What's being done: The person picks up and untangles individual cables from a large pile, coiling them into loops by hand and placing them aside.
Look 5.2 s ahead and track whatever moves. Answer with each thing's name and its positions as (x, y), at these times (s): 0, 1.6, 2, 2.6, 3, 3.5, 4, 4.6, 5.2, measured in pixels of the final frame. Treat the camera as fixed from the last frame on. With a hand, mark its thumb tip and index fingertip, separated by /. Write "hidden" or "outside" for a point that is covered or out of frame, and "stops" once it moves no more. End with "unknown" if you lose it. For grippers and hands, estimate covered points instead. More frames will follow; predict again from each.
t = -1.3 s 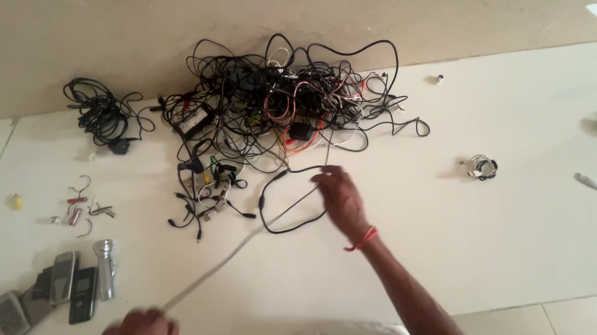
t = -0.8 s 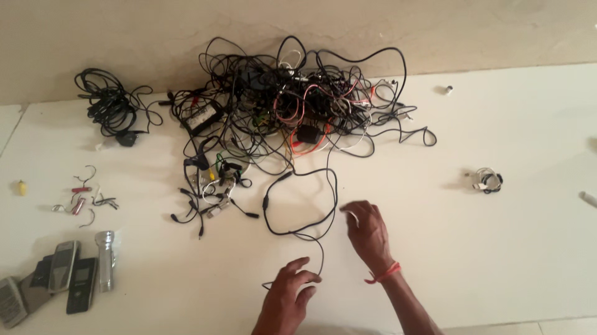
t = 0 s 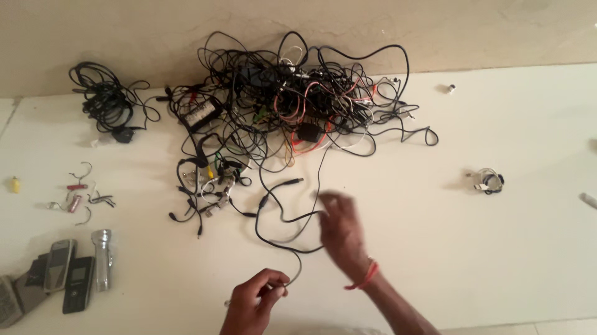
thin black cable: (298, 253) (239, 181) outside (281, 199) (283, 221) (312, 230) (315, 215) (394, 232) (386, 222)
thick black cable with inline connector: (263, 202) (325, 169) stops
left hand: (281, 287)/(284, 283) (191, 292)/(207, 276) (129, 254)/(152, 243) (210, 232)/(202, 219) (274, 229)/(267, 208) (215, 255)/(224, 270) (274, 242)/(288, 248) (251, 221)/(256, 195) (279, 247)/(294, 262)
right hand: (323, 213)/(316, 192) (334, 116)/(333, 113) outside (360, 192)/(365, 169) (318, 229)/(298, 208) (412, 195)/(417, 174) (329, 221)/(311, 209) (306, 266)/(289, 255) (303, 236)/(301, 231)

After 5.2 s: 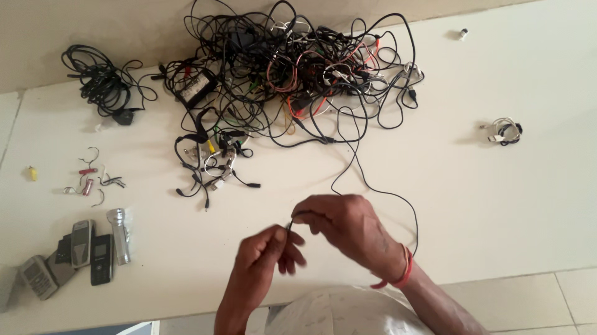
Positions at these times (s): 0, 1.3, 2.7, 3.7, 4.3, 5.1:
thin black cable: (392, 197) (325, 229) (256, 232) (264, 247) (188, 245) (265, 237)
left hand: (282, 230)/(300, 243) (239, 223)/(257, 219) (261, 232)/(274, 234) (279, 257)/(269, 259) (211, 254)/(197, 251) (262, 254)/(267, 250)
right hand: (303, 219)/(302, 214) (273, 289)/(269, 277) (279, 280)/(273, 271) (308, 240)/(301, 229) (400, 181)/(386, 180) (269, 239)/(266, 220)

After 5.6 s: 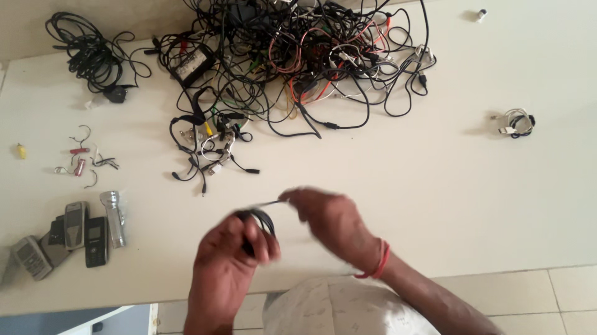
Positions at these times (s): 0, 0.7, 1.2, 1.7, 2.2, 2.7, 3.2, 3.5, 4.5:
thin black cable: (257, 228) (281, 237) (278, 224) (276, 232) (254, 218) (246, 220) (270, 234) (267, 238) (252, 216)
left hand: (232, 220)/(252, 235) (268, 229)/(284, 246) (273, 228)/(274, 217) (261, 219)/(277, 227) (242, 214)/(255, 209) (230, 217)/(241, 208) (266, 226)/(271, 240) (268, 243)/(268, 252) (247, 219)/(260, 235)
right hand: (299, 210)/(284, 200) (283, 229)/(272, 221) (285, 220)/(285, 215) (293, 214)/(290, 211) (284, 259)/(272, 234) (280, 243)/(275, 236) (272, 238)/(268, 226) (278, 244)/(278, 231) (280, 263)/(267, 262)

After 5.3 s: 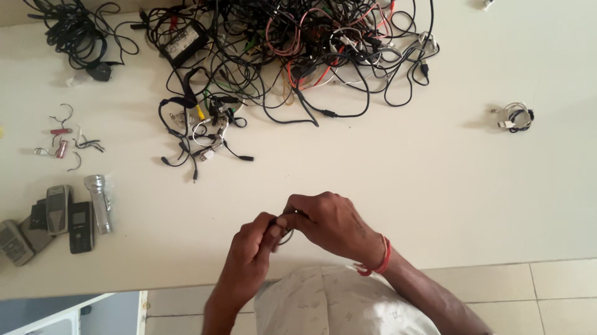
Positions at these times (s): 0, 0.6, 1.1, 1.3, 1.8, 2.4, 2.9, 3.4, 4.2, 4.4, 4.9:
thin black cable: (284, 230) (283, 233) (279, 226) (272, 218) (270, 224) (289, 218) (275, 214) (272, 207) (285, 206) (292, 206) (292, 205)
left hand: (279, 222)/(278, 235) (268, 219)/(276, 239) (271, 214)/(274, 231) (265, 211)/(269, 227) (265, 209)/(270, 218) (273, 203)/(286, 212) (265, 201)/(276, 204) (261, 197)/(264, 198) (269, 192)/(283, 196) (282, 191)/(294, 200) (284, 188)/(288, 196)
right hand: (286, 218)/(291, 217) (291, 207)/(287, 206) (289, 211)/(281, 217) (280, 231)/(279, 214) (297, 235)/(287, 229) (302, 207)/(287, 204) (284, 224)/(282, 212) (297, 217)/(288, 210) (305, 200)/(302, 191) (301, 207)/(304, 192) (303, 208)/(293, 208)

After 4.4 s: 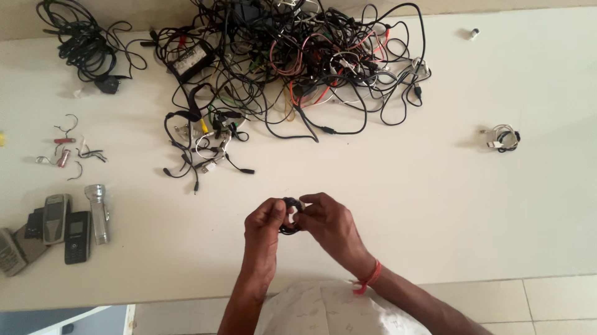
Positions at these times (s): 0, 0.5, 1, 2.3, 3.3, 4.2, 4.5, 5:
thin black cable: (291, 215) (291, 214) (292, 216) (439, 167) (494, 147) stops
thick black cable with inline connector: (327, 129) (327, 129) (327, 129) (327, 129) (327, 129) (310, 135) stops
short white cable: hidden hidden hidden hidden (325, 92) (354, 117) (323, 193) (281, 206)
left hand: (281, 200)/(293, 209) (284, 198)/(286, 206) (289, 208)/(288, 210) (299, 207)/(307, 206) (285, 203)/(295, 200) (289, 199)/(300, 197) (298, 210)/(304, 199) (278, 215)/(287, 207)
right hand: (300, 216)/(302, 202) (302, 217)/(291, 217) (309, 212)/(308, 204) (458, 176)/(453, 171) (341, 152)/(338, 140) (349, 144)/(345, 135) (320, 227)/(314, 220) (314, 218)/(305, 208)

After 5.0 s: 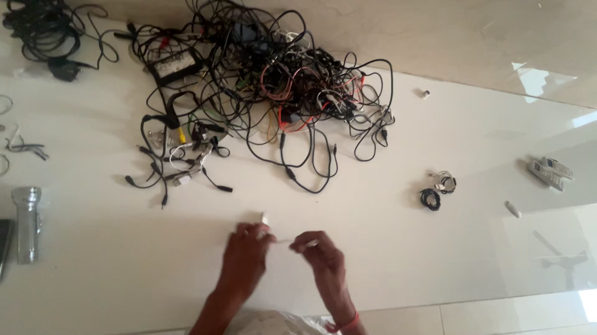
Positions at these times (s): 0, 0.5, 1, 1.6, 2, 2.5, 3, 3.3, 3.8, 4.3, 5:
short white cable: (282, 241) (268, 225) (243, 225) (218, 231) (207, 239) (194, 236) (204, 229) (205, 237) (224, 249) (227, 251) (241, 251)
left hand: (262, 247)/(272, 240) (246, 229)/(251, 227) (240, 232)/(245, 229) (221, 237)/(224, 236) (214, 247)/(220, 247) (205, 242)/(213, 239) (206, 235)/(212, 234) (203, 240)/(212, 232) (228, 250)/(236, 255) (230, 263)/(229, 260) (238, 250)/(242, 240)
right hand: (306, 253)/(299, 243) (300, 238)/(297, 236) (255, 234)/(251, 227) (234, 245)/(232, 227) (224, 250)/(218, 242) (213, 261)/(201, 241) (217, 253)/(211, 237) (218, 251)/(220, 243) (231, 239)/(230, 226) (242, 252)/(235, 245) (253, 243)/(249, 239)

